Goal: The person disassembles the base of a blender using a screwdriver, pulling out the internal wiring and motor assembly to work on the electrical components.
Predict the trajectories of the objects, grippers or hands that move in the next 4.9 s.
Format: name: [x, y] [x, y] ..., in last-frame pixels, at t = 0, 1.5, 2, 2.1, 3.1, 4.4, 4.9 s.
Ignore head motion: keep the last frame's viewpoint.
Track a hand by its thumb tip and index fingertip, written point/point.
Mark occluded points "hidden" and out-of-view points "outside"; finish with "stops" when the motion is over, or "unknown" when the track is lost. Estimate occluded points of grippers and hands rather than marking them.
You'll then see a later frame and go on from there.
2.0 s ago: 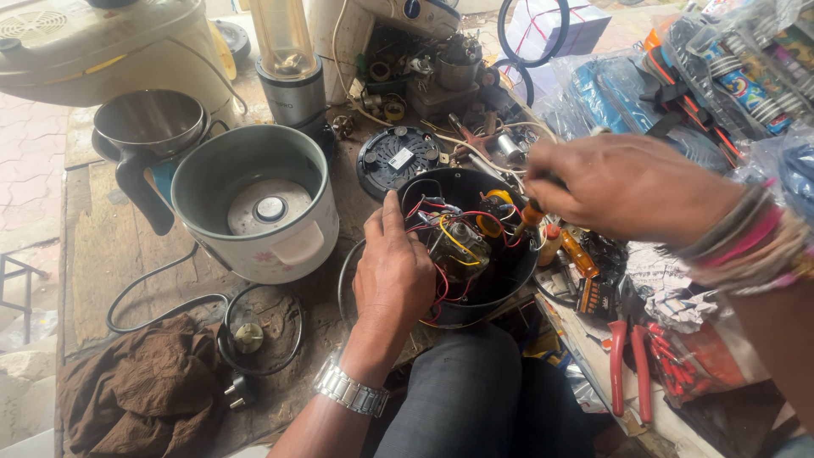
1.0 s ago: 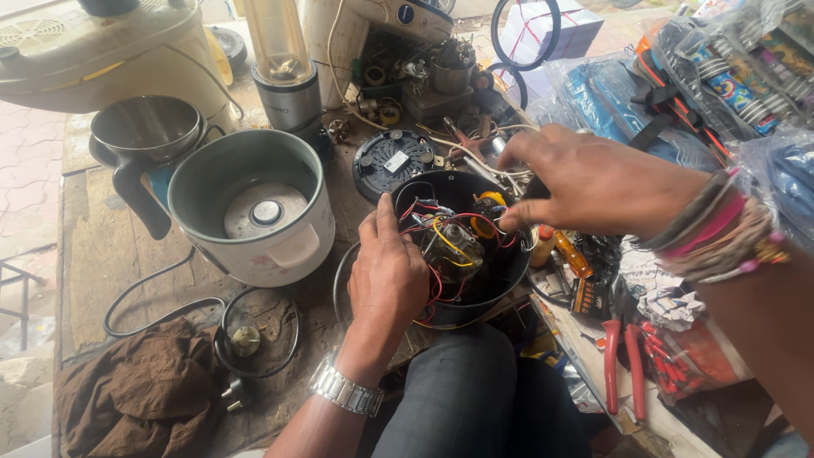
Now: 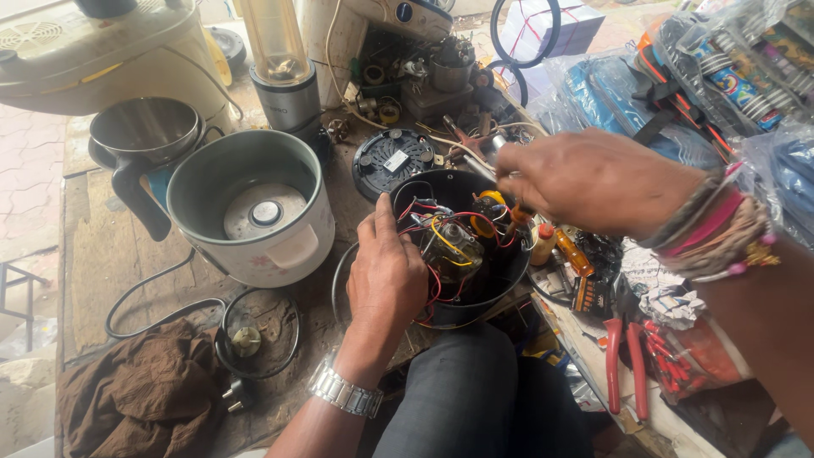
right hand: [508, 197]/[508, 177] [508, 209]/[515, 157] [521, 191]/[532, 157] [523, 187]/[531, 162] [503, 212]/[497, 164] [509, 195]/[524, 155] [513, 200]/[522, 164]

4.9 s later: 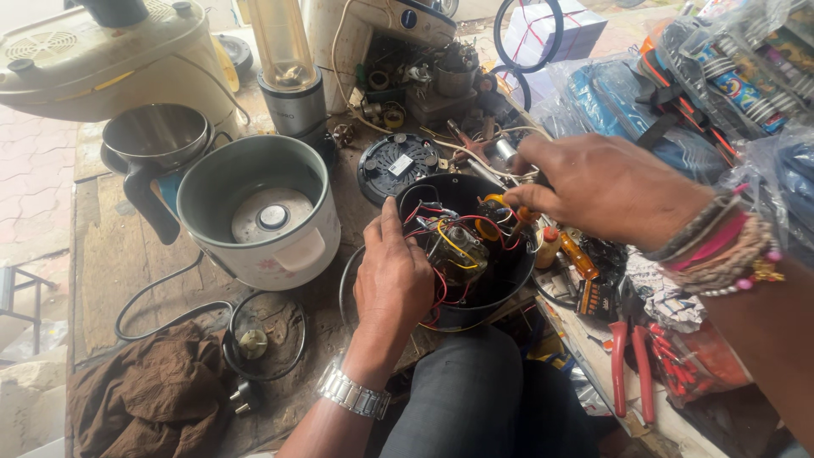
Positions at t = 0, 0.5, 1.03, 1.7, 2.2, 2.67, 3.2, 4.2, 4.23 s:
screwdriver with black and orange handle: [525, 212] [520, 207] [529, 207] [654, 177] [612, 253] [579, 242] [583, 179] [631, 169] [640, 166]
small bottle with red cap: [547, 249] [547, 249] [547, 249] [547, 249] [547, 249] [547, 249] [555, 190] [527, 202] [527, 202]
left hand: [409, 243]/[385, 199] [414, 239]/[379, 195] [431, 310]/[418, 292] [442, 316]/[432, 295] [532, 299]/[504, 308] [462, 183]/[438, 160] [456, 178]/[437, 183] [487, 220]/[443, 167] [485, 220]/[442, 168]
right hand: [518, 202]/[526, 166] [512, 211]/[511, 150] [516, 217]/[521, 150] [665, 186]/[729, 101] [617, 252]/[672, 191] [567, 253]/[588, 213] [552, 189]/[568, 178] [616, 181]/[633, 116] [624, 174]/[652, 106]

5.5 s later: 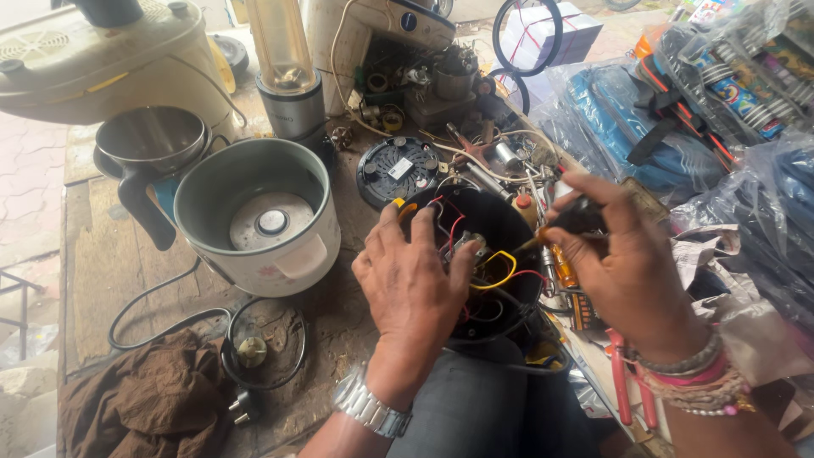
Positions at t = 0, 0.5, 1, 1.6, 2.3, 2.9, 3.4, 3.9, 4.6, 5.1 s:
black blender base with motor and wires: [468, 265] [460, 254] [459, 266] [455, 277] [457, 275] [457, 274] [457, 269] [459, 273] [463, 251] [478, 255]
screwdriver with black and orange handle: [551, 232] [605, 213] [624, 236] [594, 268] [536, 274] [537, 276] [536, 269] [532, 266] [540, 243] [560, 242]
left hand: [473, 244]/[423, 206] [465, 229]/[424, 199] [454, 254]/[416, 222] [448, 270]/[412, 240] [449, 266]/[413, 238] [450, 266]/[414, 238] [451, 261]/[415, 234] [451, 257]/[415, 232] [460, 231]/[430, 181] [477, 248]/[445, 200]
right hand: [553, 234]/[566, 178] [626, 209]/[679, 138] [654, 242]/[702, 163] [615, 286]/[665, 202] [541, 296]/[536, 244] [546, 300]/[536, 255] [547, 289]/[537, 246] [546, 204]/[520, 210] [572, 178]/[554, 187] [615, 184]/[594, 200]

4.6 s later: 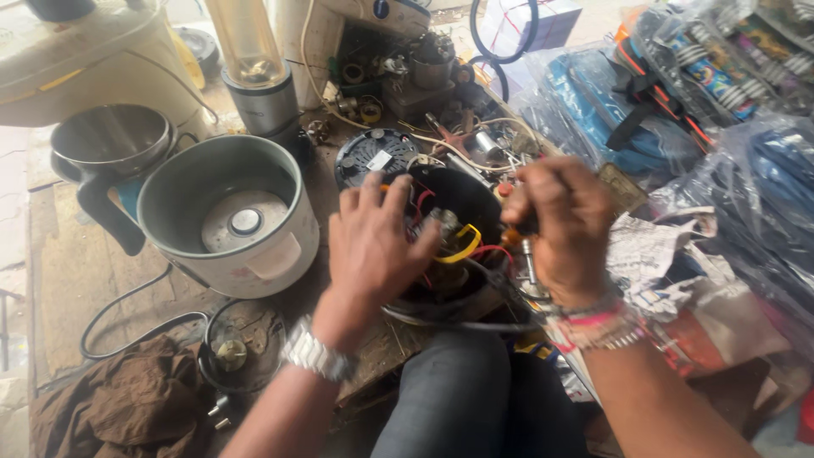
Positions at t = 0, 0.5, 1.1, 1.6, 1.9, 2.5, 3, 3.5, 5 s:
black blender base with motor and wires: [440, 246] [454, 249] [450, 250] [450, 249] [450, 249] [441, 239] [445, 251] [442, 264] [443, 263]
screwdriver with black and orange handle: [514, 235] [534, 233] [527, 237] [527, 237] [527, 236] [509, 206] [515, 250] [516, 263] [514, 255]
left hand: [436, 226]/[404, 176] [453, 242]/[418, 195] [445, 242]/[410, 194] [445, 242]/[410, 194] [445, 242]/[410, 195] [436, 223]/[401, 182] [439, 238]/[408, 195] [428, 267]/[398, 216] [430, 265]/[399, 216]
right hand: [543, 168]/[526, 178] [586, 173]/[566, 190] [572, 184]/[552, 197] [571, 182]/[552, 195] [570, 183]/[552, 194] [532, 137]/[516, 147] [549, 203]/[531, 210] [573, 229]/[549, 237] [552, 215]/[533, 230]

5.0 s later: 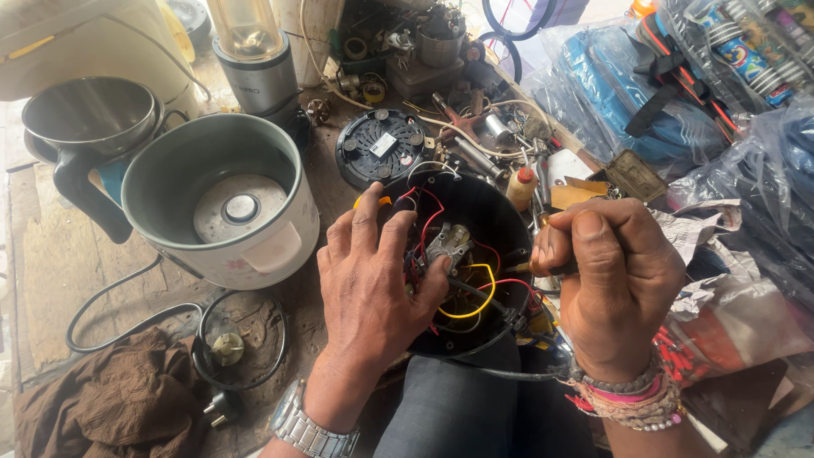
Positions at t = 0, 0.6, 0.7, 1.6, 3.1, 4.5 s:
black blender base with motor and wires: [455, 266] [457, 246] [457, 248] [454, 253] stops
screwdriver with black and orange handle: [539, 265] [538, 225] [537, 227] [548, 228] [537, 221] [534, 225]
left hand: [441, 268]/[408, 213] [448, 225]/[410, 182] [452, 224]/[411, 181] [456, 229]/[429, 195] [459, 231]/[427, 214] [456, 230]/[424, 212]
right hand: [586, 222]/[561, 236] [564, 149]/[535, 169] [559, 149]/[531, 171] [576, 144]/[555, 167] [523, 198]/[549, 157] [520, 193]/[538, 171]

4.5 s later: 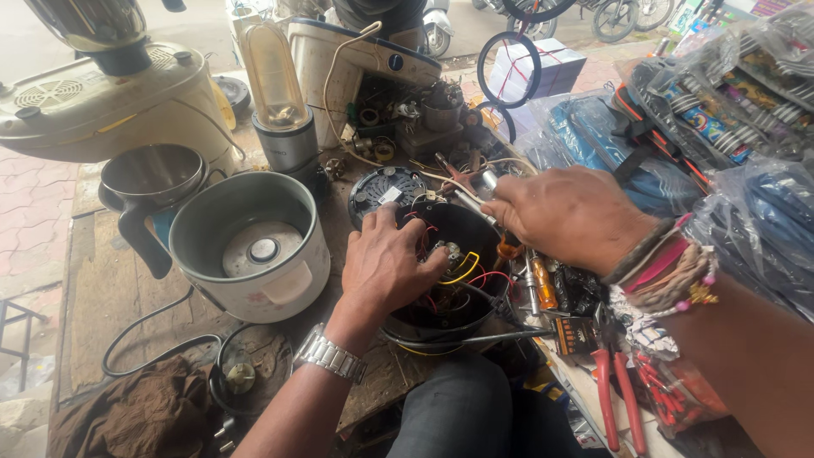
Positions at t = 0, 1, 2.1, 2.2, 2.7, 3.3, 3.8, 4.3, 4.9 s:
right hand: [493, 221]/[511, 205] [485, 247]/[483, 214] [489, 240]/[492, 208] [489, 237]/[503, 198] [507, 221]/[524, 202] [491, 245]/[487, 209] [492, 222]/[509, 193] [512, 215]/[522, 203] [487, 238]/[494, 201]

